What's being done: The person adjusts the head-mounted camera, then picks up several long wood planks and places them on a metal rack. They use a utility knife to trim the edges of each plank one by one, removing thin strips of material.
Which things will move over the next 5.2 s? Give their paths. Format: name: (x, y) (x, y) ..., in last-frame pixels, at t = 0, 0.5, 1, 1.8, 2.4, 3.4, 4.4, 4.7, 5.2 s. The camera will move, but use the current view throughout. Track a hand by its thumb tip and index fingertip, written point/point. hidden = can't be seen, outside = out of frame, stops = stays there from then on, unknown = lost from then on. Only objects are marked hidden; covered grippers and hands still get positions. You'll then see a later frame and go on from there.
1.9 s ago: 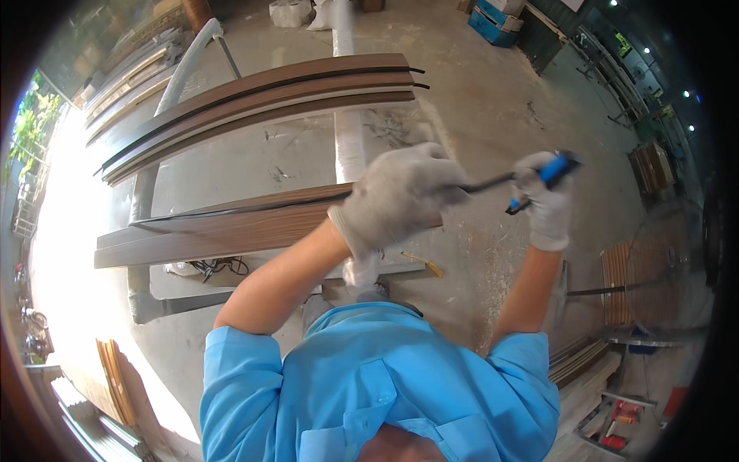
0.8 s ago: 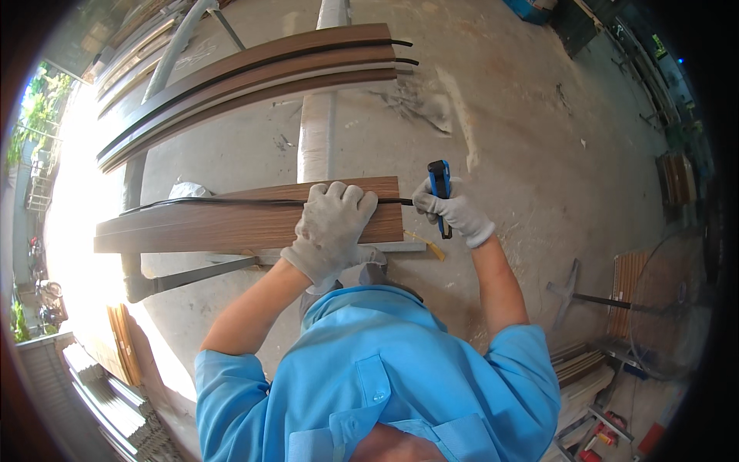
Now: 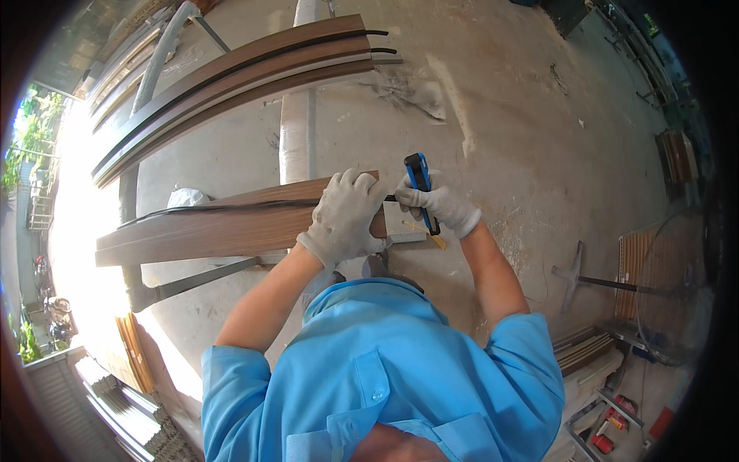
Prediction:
blue and black utility knife: (421, 191) (425, 190) (428, 188) (398, 165) (358, 141) (314, 180) (268, 191) (233, 196) (215, 202)
long black rubber strip: (229, 208) (201, 209) (194, 220) (211, 217) (214, 219) (210, 218) (212, 222) (212, 221) (187, 227)
left hand: (385, 241)/(382, 195) (266, 206)/(266, 197) (267, 214)/(266, 202) (272, 208)/(269, 209) (272, 208)/(270, 207) (271, 207)/(266, 204) (171, 219)/(173, 222) (178, 220)/(177, 221) (140, 231)/(139, 223)
right hand: (397, 193)/(402, 201) (400, 192)/(404, 198) (404, 191)/(409, 198) (396, 179)/(386, 159) (356, 162)/(338, 138) (307, 196)/(300, 187) (258, 206)/(251, 197) (227, 209)/(223, 201) (209, 214)/(206, 204)

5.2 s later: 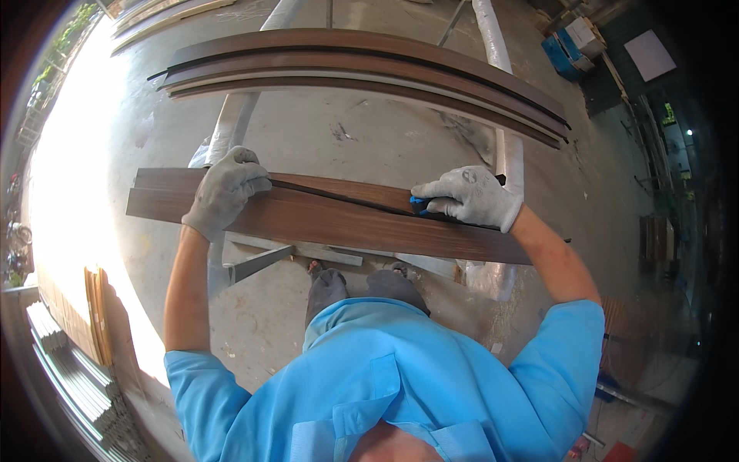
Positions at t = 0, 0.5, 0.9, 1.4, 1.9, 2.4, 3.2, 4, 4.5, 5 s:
blue and black utility knife: (445, 199) (443, 201) (445, 202) (391, 192) (363, 182) (366, 182) (367, 183) (371, 191) (211, 168) (176, 165)
long black rubber strip: (390, 210) (390, 216) (391, 222) (370, 216) (346, 202) (325, 198) (317, 202) (345, 211) (306, 199) (290, 188)
left hand: (266, 185)/(267, 173) (309, 190)/(301, 176) (268, 190)/(259, 193) (273, 183)/(264, 186) (220, 183)/(215, 162) (144, 179)/(147, 178) (134, 186)/(136, 191) (136, 177)/(143, 183) (146, 174)/(151, 181) (148, 178)/(154, 181)
right hand: (431, 208)/(417, 194) (432, 213)/(420, 196) (433, 211)/(422, 197) (374, 202)/(365, 192) (345, 191)/(337, 176) (353, 191)/(345, 175) (353, 192)/(347, 175) (355, 201)/(345, 183) (197, 179)/(194, 172) (157, 178)/(160, 168)

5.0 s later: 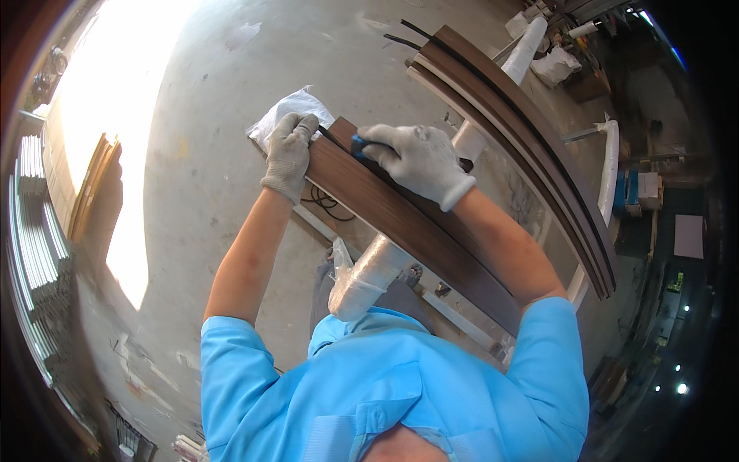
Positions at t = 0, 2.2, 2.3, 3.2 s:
blue and black utility knife: (390, 150) (457, 358) (443, 333) (313, 202)
long black rubber strip: (445, 231) (492, 268) (492, 268) (485, 262)
left hand: (310, 117)/(316, 127) (440, 353)/(450, 341) (417, 292)/(439, 271) (276, 165)/(275, 175)
right hand: (358, 144)/(356, 131) (453, 378)/(461, 348) (436, 363)/(448, 326) (301, 211)/(316, 211)

